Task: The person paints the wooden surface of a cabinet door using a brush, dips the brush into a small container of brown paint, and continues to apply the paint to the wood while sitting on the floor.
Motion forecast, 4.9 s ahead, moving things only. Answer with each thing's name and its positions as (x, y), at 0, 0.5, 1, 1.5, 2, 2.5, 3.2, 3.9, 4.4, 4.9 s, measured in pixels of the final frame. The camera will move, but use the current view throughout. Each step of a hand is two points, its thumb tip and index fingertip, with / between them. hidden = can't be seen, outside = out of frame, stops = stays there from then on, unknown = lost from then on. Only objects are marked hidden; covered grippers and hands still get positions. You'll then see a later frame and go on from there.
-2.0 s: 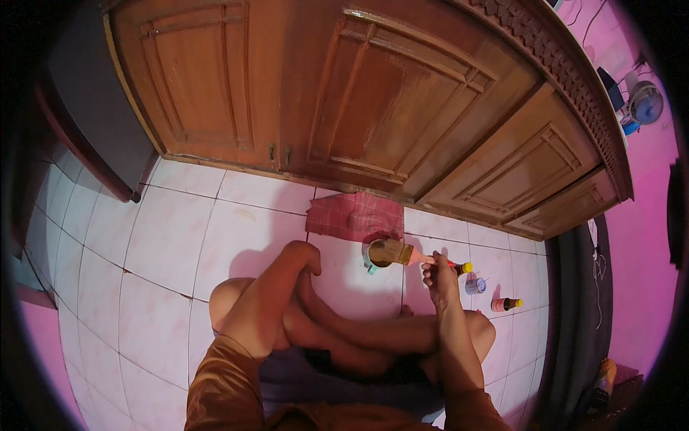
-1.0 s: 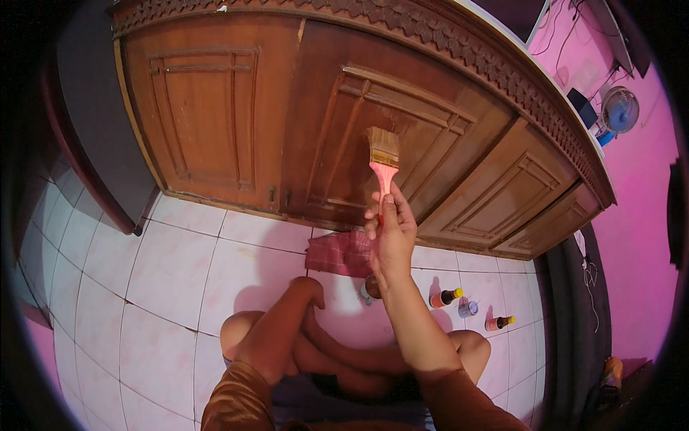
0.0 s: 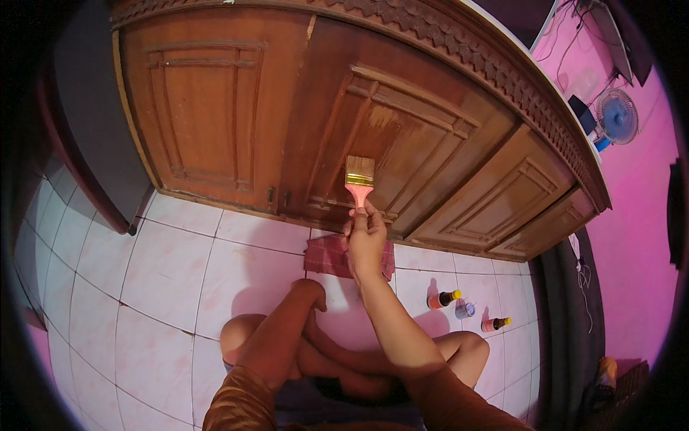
paintbrush with pink handle: (358, 191) (353, 201) (363, 160) (347, 195) (361, 165) (345, 202) (352, 201) (347, 220) (394, 150) (380, 183)
right hand: (360, 204)/(359, 197) (350, 213)/(345, 211) (371, 160)/(362, 163) (346, 205)/(342, 209) (368, 167)/(357, 172) (348, 211)/(343, 216) (352, 209)/(344, 212) (351, 220)/(344, 225) (389, 168)/(375, 175) (380, 196)/(368, 202)

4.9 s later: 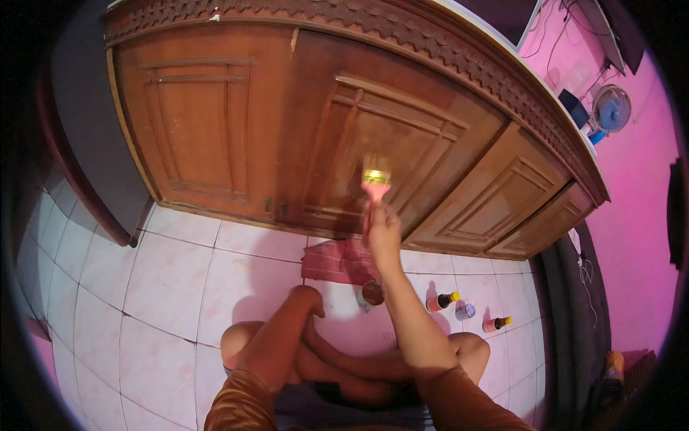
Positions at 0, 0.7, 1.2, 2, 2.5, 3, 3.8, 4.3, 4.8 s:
paintbrush with pink handle: (375, 190) (387, 173) (357, 210) (347, 220) (405, 239) (388, 293) (380, 288) (398, 289) (374, 260)
right hand: (375, 202)/(363, 208) (392, 185)/(379, 188) (359, 218)/(351, 225) (348, 219)/(343, 228) (413, 250)/(409, 246) (400, 294)/(400, 290) (372, 287)/(389, 286) (407, 286)/(410, 289) (389, 271)/(381, 272)

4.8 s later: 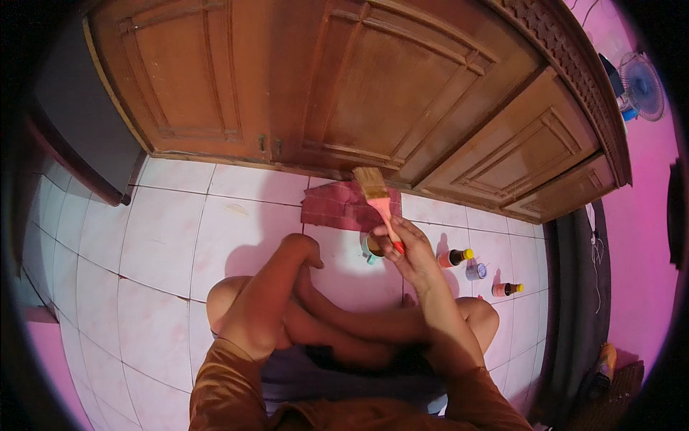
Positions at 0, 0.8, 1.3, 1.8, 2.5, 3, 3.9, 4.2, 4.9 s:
paintbrush with pink handle: (381, 206) (366, 122) (358, 110) (348, 128) (352, 145) (361, 167) (365, 178) (386, 125) (372, 132)
right hand: (398, 221)/(389, 221) (379, 134)/(371, 138) (367, 118)/(355, 118) (358, 128)/(345, 129) (357, 153)/(355, 157) (362, 175)/(361, 178) (369, 181)/(368, 184) (389, 130)/(382, 134) (375, 149)/(373, 151)

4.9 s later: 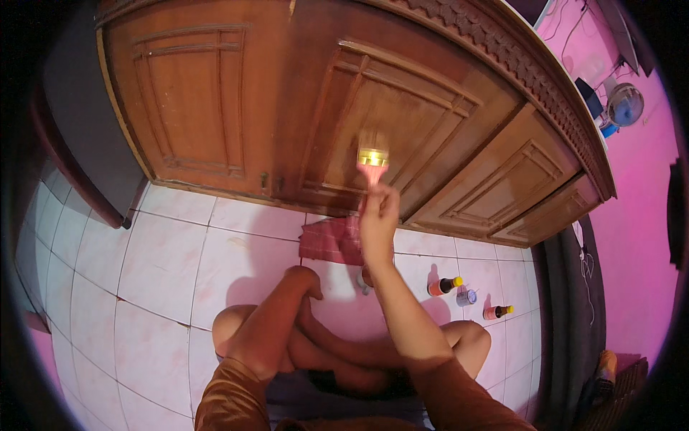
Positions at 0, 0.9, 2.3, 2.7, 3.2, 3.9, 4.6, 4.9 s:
paintbrush with pink handle: (372, 172) (368, 137) (452, 280) (463, 280) (537, 286) (497, 302) stops
left hand: (320, 301)/(310, 291) (323, 300)/(313, 290) (315, 295)/(290, 295) (337, 287)/(320, 280) (331, 290)/(318, 284) (322, 291)/(309, 288) stops
right hand: (376, 189)/(373, 190) (372, 152)/(370, 155) (402, 285)/(408, 276) (407, 279)/(401, 274) (514, 294)/(507, 289) (475, 308)/(470, 306) stops

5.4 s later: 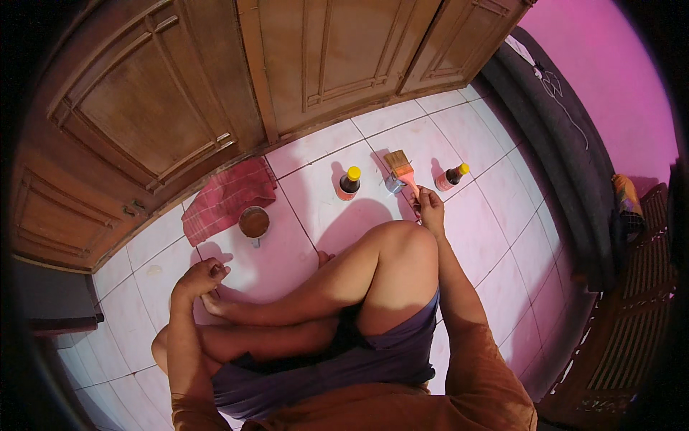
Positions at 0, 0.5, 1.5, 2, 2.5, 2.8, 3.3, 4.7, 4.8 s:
dark bottle with red label: (349, 185) (349, 185) (344, 187) (267, 262) (255, 260) (254, 255) (247, 253) (266, 270) (265, 268)
yellow bottle cap: (353, 172) (353, 172) (355, 176) (263, 253) (252, 245) (260, 216) (284, 215) hidden hidden
left hand: (229, 270)/(222, 270) (229, 270)/(221, 272) (228, 260)/(220, 255) (286, 275)/(258, 247) (272, 268)/(249, 247) (269, 266)/(248, 247) (264, 263)/(243, 246) (286, 281)/(265, 252) (285, 279)/(264, 251)
right hand: (424, 188)/(415, 187) (426, 188)/(416, 189) (350, 180)/(357, 172) (256, 261)/(266, 248) (250, 247)/(247, 227) (262, 226)/(252, 217) (268, 213)/(270, 215) (244, 246)/(262, 242) (243, 241)/(262, 239)

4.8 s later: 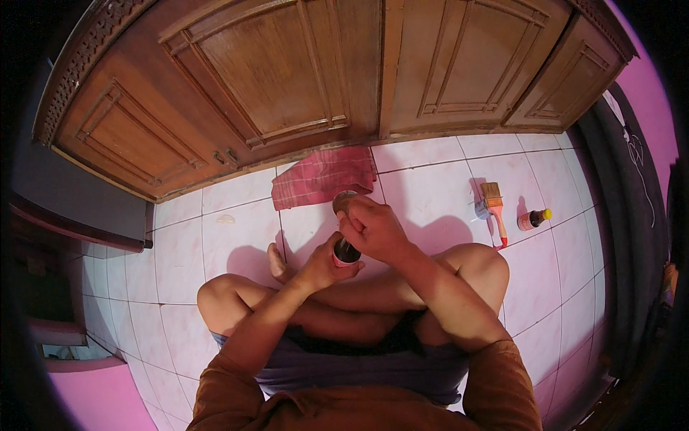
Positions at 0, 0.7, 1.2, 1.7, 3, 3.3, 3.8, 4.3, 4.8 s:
dark bottle with red label: (346, 251) (328, 224) (324, 225) (325, 222) (327, 222) (328, 218) (350, 223) (381, 220) (396, 224)
left hand: (363, 267)/(351, 235) (340, 241)/(326, 222) (330, 240)/(319, 226) (329, 238)/(313, 223) (333, 238)/(318, 222) (338, 234)/(323, 216) (363, 235)/(350, 208) (391, 233)/(377, 207) (407, 236)/(393, 212)
right hand: (341, 219)/(361, 223) (414, 160)/(427, 183) (407, 162)/(420, 186) (404, 162)/(417, 186) (398, 165)/(412, 188) (394, 166)/(411, 187) (381, 167)/(384, 196) (387, 174)/(399, 199) (396, 183)/(404, 208)

